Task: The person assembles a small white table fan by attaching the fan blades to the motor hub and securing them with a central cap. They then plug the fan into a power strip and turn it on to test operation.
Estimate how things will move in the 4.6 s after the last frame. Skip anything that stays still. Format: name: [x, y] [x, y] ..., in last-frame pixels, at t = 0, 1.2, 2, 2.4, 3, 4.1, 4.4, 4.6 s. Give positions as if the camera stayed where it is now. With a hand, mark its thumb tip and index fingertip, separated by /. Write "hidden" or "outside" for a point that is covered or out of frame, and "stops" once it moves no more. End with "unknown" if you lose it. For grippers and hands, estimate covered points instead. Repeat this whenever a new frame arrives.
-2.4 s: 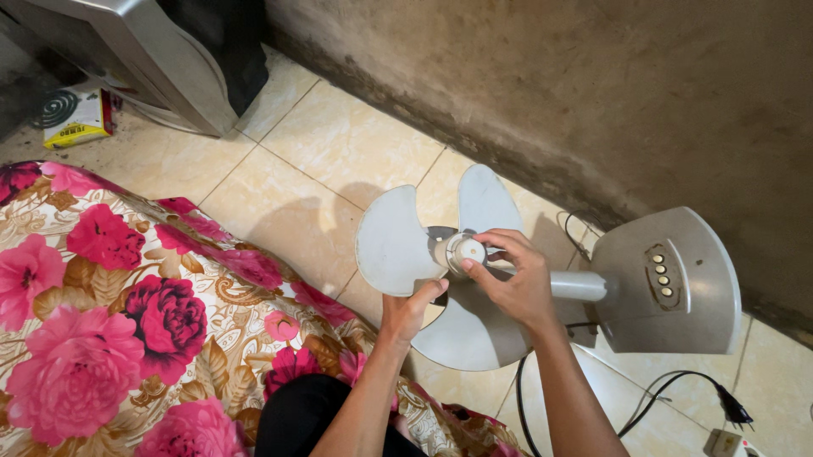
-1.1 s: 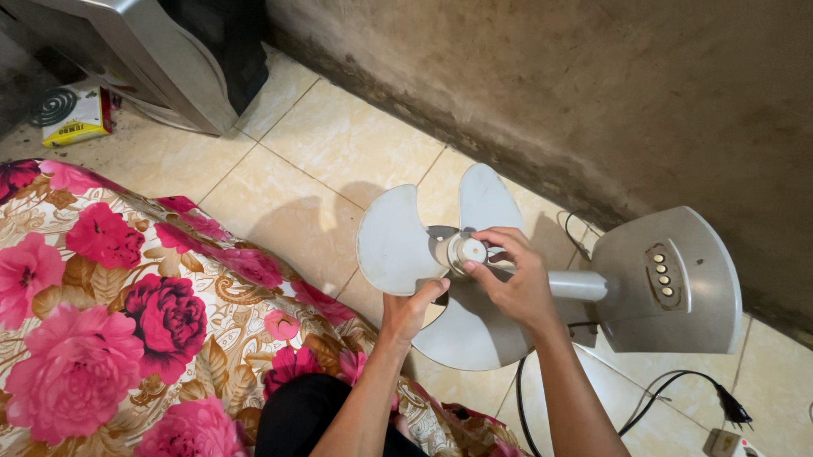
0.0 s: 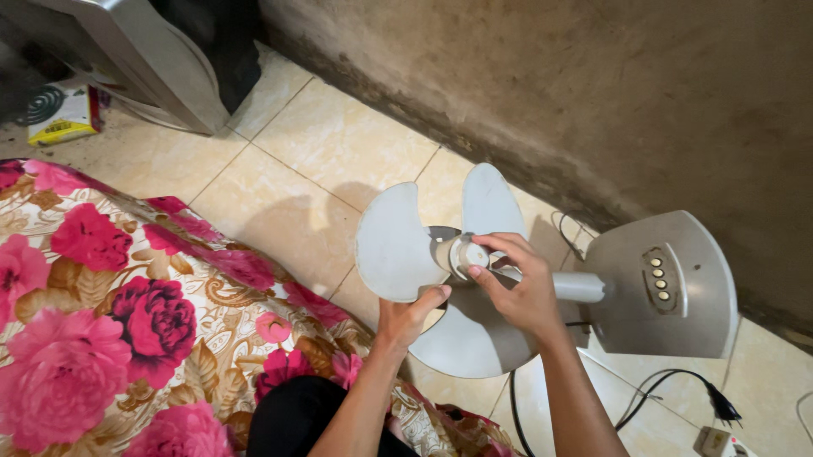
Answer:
round white fan blade cap: [471, 256] [448, 254] stops
white three-blade fan propeller: [451, 263] [423, 262] stops
grey table fan body with button base: [614, 287] [583, 281] [580, 281] stops
left hand: [445, 288]/[436, 261] [413, 298]/[402, 271] [416, 297]/[405, 271] stops
right hand: [471, 268]/[475, 239] [453, 266]/[460, 238] [447, 269]/[453, 235] [448, 271]/[456, 230] [446, 273]/[454, 234] [448, 276]/[452, 232] [447, 271]/[450, 238] [452, 281]/[441, 242]

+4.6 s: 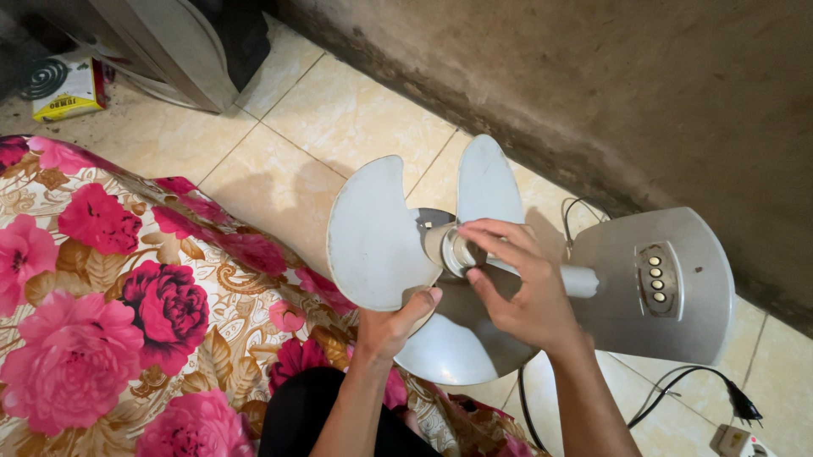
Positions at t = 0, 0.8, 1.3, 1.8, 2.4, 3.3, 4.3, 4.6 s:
right hand: [470, 276]/[461, 234] [468, 269]/[479, 221] [474, 271]/[467, 230] [469, 272]/[470, 232] [458, 269]/[471, 231] [465, 272]/[476, 225] [469, 275]/[474, 237] [475, 273]/[479, 228]

